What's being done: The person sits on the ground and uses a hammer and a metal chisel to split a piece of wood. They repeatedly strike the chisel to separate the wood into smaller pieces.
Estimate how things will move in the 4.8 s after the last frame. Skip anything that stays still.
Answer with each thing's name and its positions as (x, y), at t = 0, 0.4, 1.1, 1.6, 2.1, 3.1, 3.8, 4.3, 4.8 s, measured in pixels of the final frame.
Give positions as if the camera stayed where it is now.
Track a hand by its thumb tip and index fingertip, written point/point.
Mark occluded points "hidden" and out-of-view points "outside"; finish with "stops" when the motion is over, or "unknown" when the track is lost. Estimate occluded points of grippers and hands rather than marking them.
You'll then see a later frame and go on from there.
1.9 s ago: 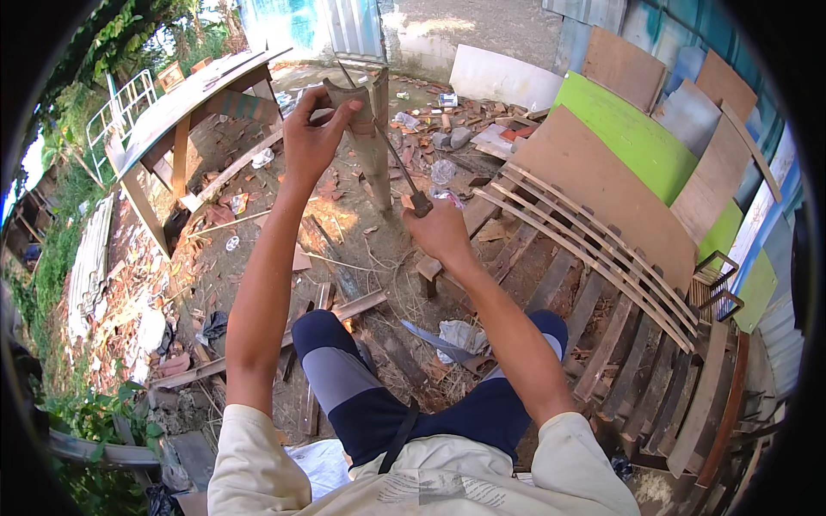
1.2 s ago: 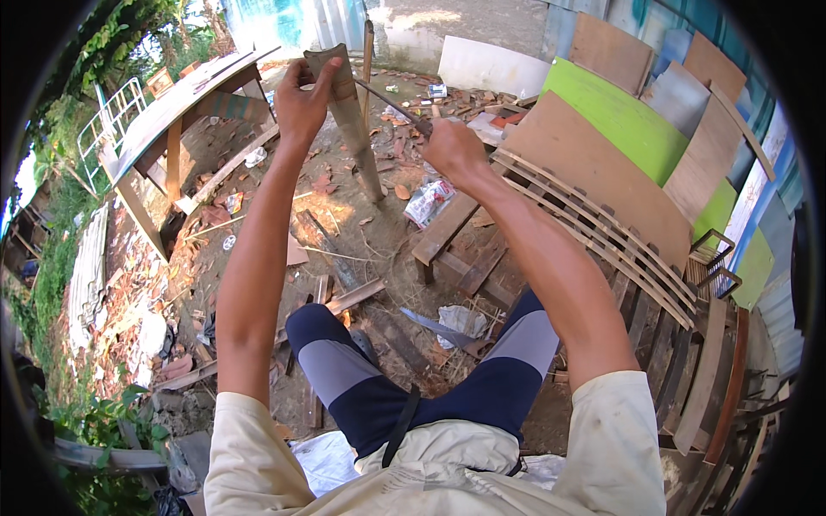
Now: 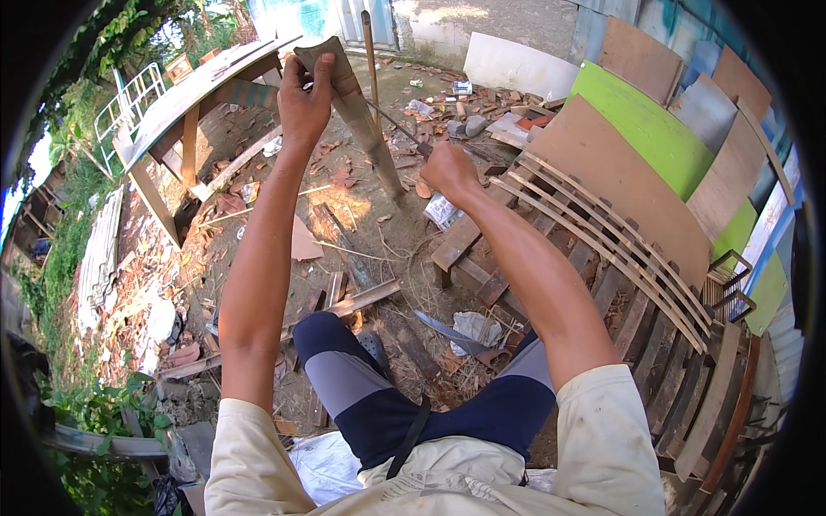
machete with wooden handle: (405, 133) (399, 153) (403, 142) (392, 154) (401, 193) (443, 269) (435, 223) (437, 204) (430, 208)
left hand: (330, 57)/(320, 63) (327, 65)/(314, 67) (311, 65)/(293, 66) (317, 55)/(300, 58) (275, 11)/(287, 18) (329, 4)/(301, 5) (340, 6)/outside (349, 7)/(329, 10) (339, 6)/(328, 12)
right hand: (432, 165)/(438, 166) (413, 190)/(419, 197) (431, 163)/(435, 164) (402, 179)/(410, 188) (380, 218)/(397, 221) (441, 315)/(452, 304) (440, 283)/(450, 273) (435, 260)/(452, 260) (433, 258)/(449, 270)

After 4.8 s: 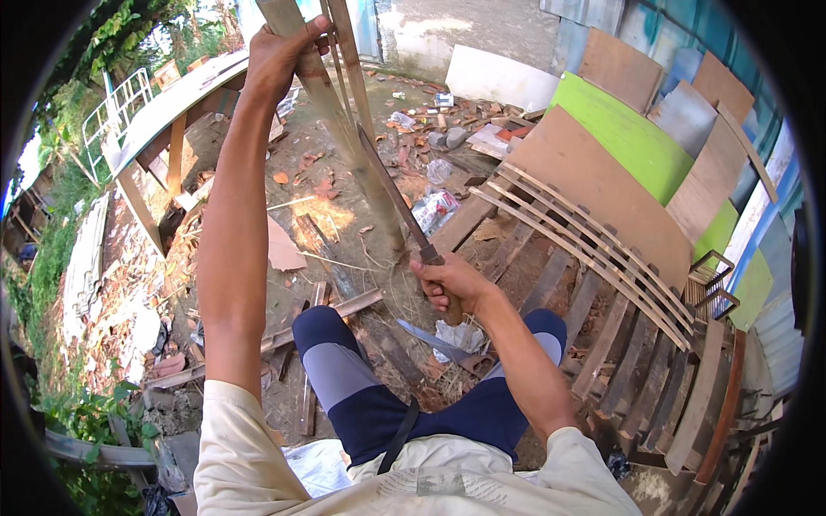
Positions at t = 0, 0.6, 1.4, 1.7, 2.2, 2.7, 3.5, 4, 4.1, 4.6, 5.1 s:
split bamboo pole: (352, 139) (347, 141) (346, 129) (354, 138) (348, 144) (360, 135) (381, 123) (375, 111) (371, 105) (365, 108) (365, 134)
machete with wooden handle: (408, 217) (408, 197) (406, 164) (395, 197) (383, 227) (401, 189) (369, 164) (357, 152) (367, 164) (413, 135) (416, 144)
left hand: (326, 23)/(315, 28) (326, 9)/(313, 6) (320, 25)/(303, 32) (347, 94)/(330, 90) (343, 99)/(332, 90) (354, 83)/(346, 75) (365, 168)/(356, 187) (344, 183)/(352, 195) (348, 182)/(368, 201) (327, 87)/(313, 81) (315, 115)/(311, 113)
right hand: (411, 264)/(427, 275) (404, 237)/(419, 254) (417, 203)/(442, 201) (391, 241)/(415, 254) (366, 253)/(379, 264) (394, 232)/(413, 248) (370, 180)/(350, 189) (364, 183)/(367, 187) (363, 191)/(364, 200) (424, 171)/(437, 150) (425, 167)/(428, 139)

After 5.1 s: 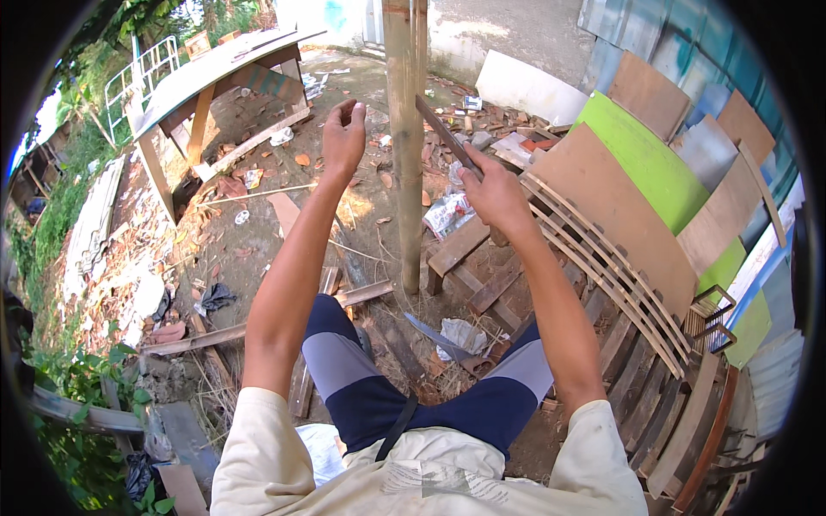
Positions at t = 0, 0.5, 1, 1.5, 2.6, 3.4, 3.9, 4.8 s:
split bamboo pole: (407, 129) (395, 116) (398, 84) (403, 110) (388, 137) (378, 140) (390, 140) (387, 141)
machete with wooden handle: (454, 146) (438, 149) (464, 83) (451, 138) (428, 236) (405, 244) (408, 238) (438, 208)
left hand: (357, 103)/(352, 101) (350, 124)/(347, 122) (347, 91)/(342, 86) (355, 144)/(352, 143) (401, 77)/(370, 75) (376, 76)/(363, 86) (393, 75)/(377, 80) (383, 56)/(373, 68)
right hand: (461, 170)/(466, 143) (454, 177)/(455, 149) (487, 126)/(488, 103) (466, 156)/(465, 137) (414, 272)/(433, 285) (388, 292)/(399, 294) (393, 290)/(405, 291) (424, 225)/(442, 241)

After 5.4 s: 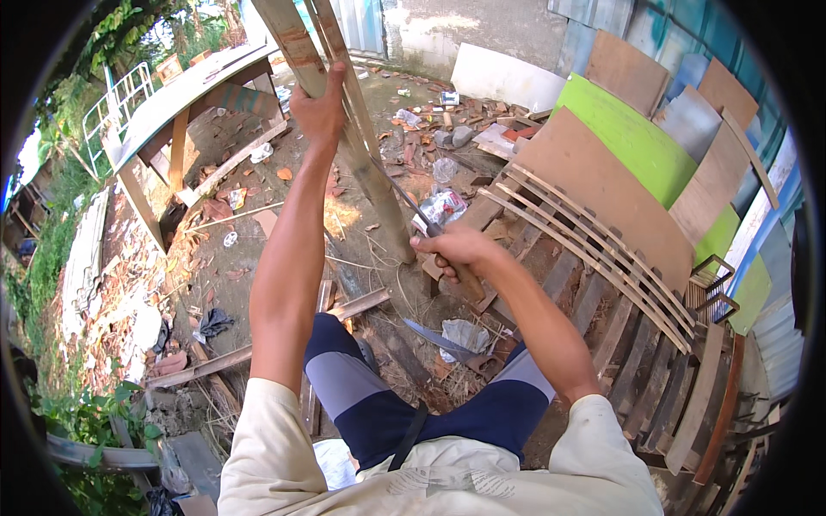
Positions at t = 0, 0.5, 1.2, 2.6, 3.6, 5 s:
split bamboo pole: (359, 144) (336, 143) (357, 151) (365, 184) (374, 177) (563, 132)
machete with wooden handle: (423, 217) (412, 208) (422, 237) (361, 209) (364, 197) (482, 158)
left hand: (341, 64)/(332, 78) (315, 72)/(308, 82) (337, 58)/(330, 73) (387, 218)/(378, 213) (387, 223)/(386, 238) (506, 179)/(500, 199)
right hand: (414, 242)/(435, 258) (415, 241)/(433, 252) (420, 267)/(437, 232) (476, 367)/(476, 369) (486, 385)/(488, 386) (654, 375)/(648, 372)

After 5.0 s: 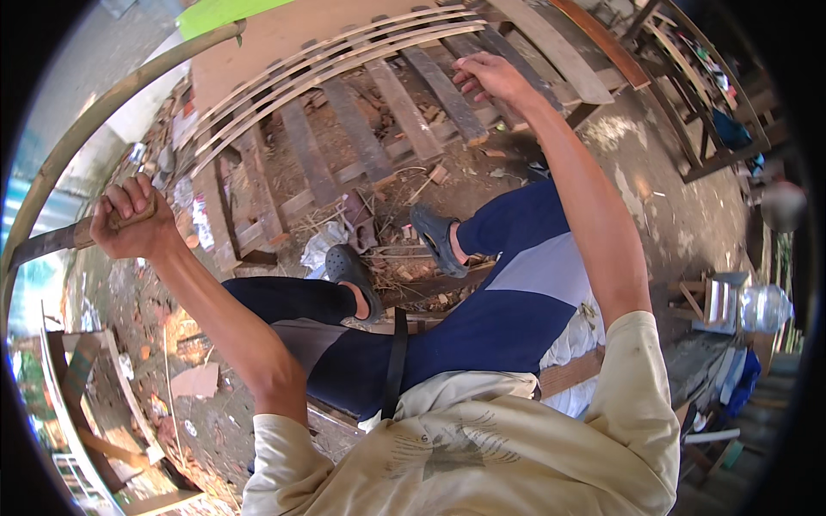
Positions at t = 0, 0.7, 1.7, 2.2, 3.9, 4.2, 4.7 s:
split bamboo pole: (75, 135) outside outside outside (98, 448) (97, 396) (110, 336)
machete with wooden handle: (71, 236) (251, 26) (377, 17) (284, 49) (141, 459) (135, 415) (146, 368)
claw hammer with wooden handle: hidden (582, 180) (584, 183) (590, 180) (180, 271) (171, 278) (158, 291)
left hand: (96, 208)/(112, 217) (285, 51)/(293, 61) (385, 46)/(377, 58) (310, 90)/(318, 100) (179, 435)/(185, 436) (176, 408)/(179, 408) (187, 375)/(189, 375)
right hand: (456, 68)/(452, 74) (520, 230)/(520, 236) (565, 180)/(572, 169) (572, 170)/(576, 166) (168, 242)/(176, 235) (165, 248)/(172, 239) (166, 271)/(174, 260)

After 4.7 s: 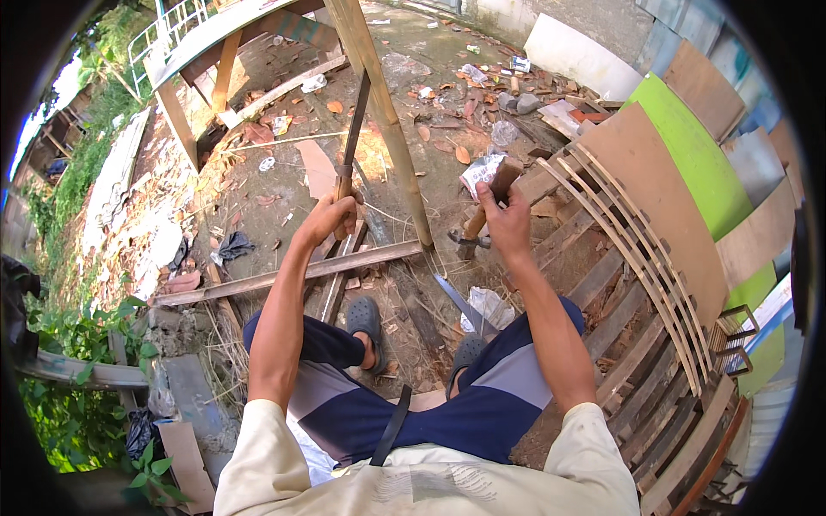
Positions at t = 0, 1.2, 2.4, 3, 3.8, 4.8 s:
split bamboo pole: (378, 97) (393, 102) (438, 79) (435, 77) (473, 100) (470, 99)
machete with wooden handle: (351, 148) (326, 142) (364, 135) (360, 138) (384, 149) (387, 148)
claw hammer with wooden handle: (485, 209) (482, 259) (499, 83) (582, 16) (538, 97) (591, 55)
left hand: (356, 204)/(354, 204) (301, 191)/(272, 202) (311, 173)/(295, 179) (309, 172)/(297, 180) (337, 177)/(329, 176) (342, 182)/(332, 181)
right hand: (479, 186)/(486, 187) (493, 287)/(488, 279) (515, 132)/(524, 151) (571, 79)/(565, 103) (544, 141)/(547, 167) (584, 107)/(579, 142)

